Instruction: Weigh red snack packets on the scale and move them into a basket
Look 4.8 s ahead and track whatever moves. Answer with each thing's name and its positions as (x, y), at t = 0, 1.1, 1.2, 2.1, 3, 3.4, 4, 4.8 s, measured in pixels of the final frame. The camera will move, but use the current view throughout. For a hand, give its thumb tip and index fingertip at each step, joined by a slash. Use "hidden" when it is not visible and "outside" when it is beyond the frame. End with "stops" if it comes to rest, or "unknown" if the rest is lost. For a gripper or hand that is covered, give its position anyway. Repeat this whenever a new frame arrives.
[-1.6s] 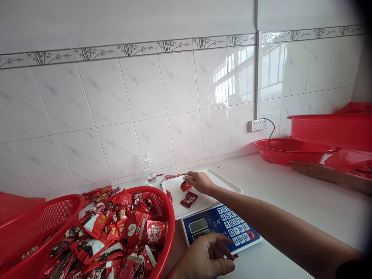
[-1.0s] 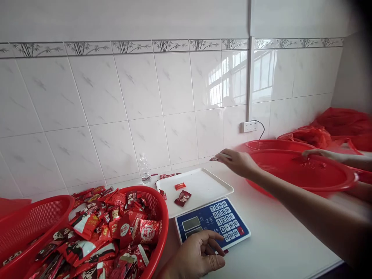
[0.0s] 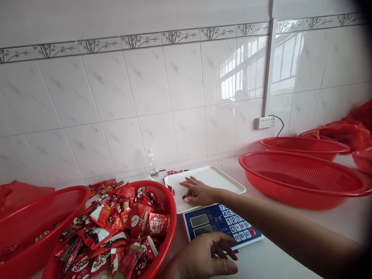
red snack packet with white label: (158, 224) (158, 224) (158, 224) (152, 226) (191, 184) (201, 189) (223, 180) (223, 180)
left hand: (243, 276)/(238, 245) (225, 243)/(225, 229) (212, 226)/(215, 220) (199, 216)/(205, 213) (228, 244)/(225, 230) outside (155, 204)/(153, 190) (155, 176)/(154, 171)

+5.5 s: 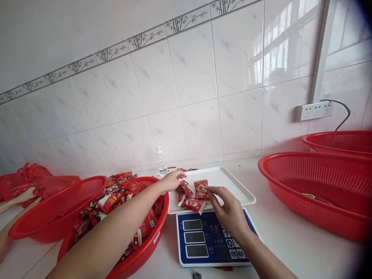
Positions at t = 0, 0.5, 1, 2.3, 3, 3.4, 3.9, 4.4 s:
red snack packet with white label: (201, 189) (201, 189) (201, 189) (201, 189) (206, 178) hidden hidden hidden
bunch of red and white snack packets: (187, 198) (194, 195) (201, 193) (186, 200) (194, 187) (197, 185) (111, 166) (74, 202)
right hand: (210, 192)/(204, 191) (200, 206)/(198, 191) (214, 195)/(204, 187) (212, 195)/(206, 188) (213, 193)/(205, 187) (214, 193)/(206, 187) (209, 194)/(207, 190) unknown

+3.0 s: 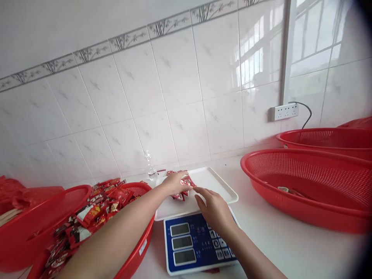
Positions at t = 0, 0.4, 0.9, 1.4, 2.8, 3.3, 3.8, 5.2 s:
bunch of red and white snack packets: (181, 190) (184, 187) (92, 174) (49, 218) hidden hidden hidden hidden
small red and yellow candy packet: hidden hidden hidden hidden hidden hidden (155, 184) (171, 185)
left hand: (192, 189)/(189, 177) (195, 185)/(188, 184) (101, 170)/(96, 173) (60, 202)/(57, 202) unknown

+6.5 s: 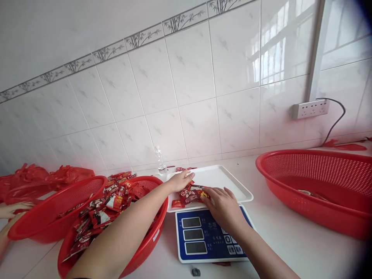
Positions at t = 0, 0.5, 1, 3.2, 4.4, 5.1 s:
small red and yellow candy packet: (187, 174) (177, 186) (177, 186) hidden hidden hidden
plain red square snack packet: hidden hidden hidden hidden (154, 176) (180, 183)
left hand: (196, 175)/(193, 173) (190, 214)/(196, 207) (202, 244)/(209, 246) (200, 244)/(205, 250) (199, 240)/(205, 246) (200, 238)/(203, 247)
right hand: (204, 195)/(201, 191) (202, 197)/(200, 191) (193, 198)/(193, 188) unknown

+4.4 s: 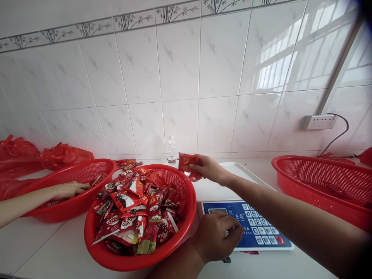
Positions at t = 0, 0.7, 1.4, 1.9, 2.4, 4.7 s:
plain red square snack packet: (188, 163) (211, 173) (194, 176) (175, 203) stops
red snack packet with black and white print: (194, 176) (203, 176) (213, 176) stops
left hand: (242, 228)/(244, 235) (242, 227)/(243, 236) (244, 231)/(245, 235) (238, 232)/(242, 227) (240, 238)/(243, 234) unknown
right hand: (190, 167)/(187, 166) (210, 169)/(209, 169) (195, 169)/(191, 173) (159, 204)/(157, 190) (166, 192)/(160, 188) (164, 173)/(165, 176)

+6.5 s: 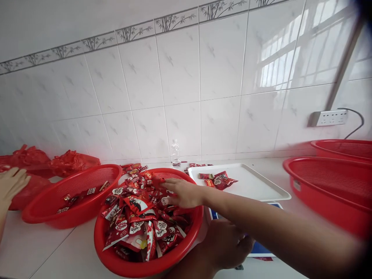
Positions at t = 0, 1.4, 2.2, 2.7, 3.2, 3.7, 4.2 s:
red snack packet with black and white print: (221, 181) (213, 183) (217, 175) (273, 148) hidden hidden hidden
right hand: (166, 202)/(160, 183) (208, 191)/(202, 180) (212, 180)/(210, 173) (262, 148)/(263, 149) unknown

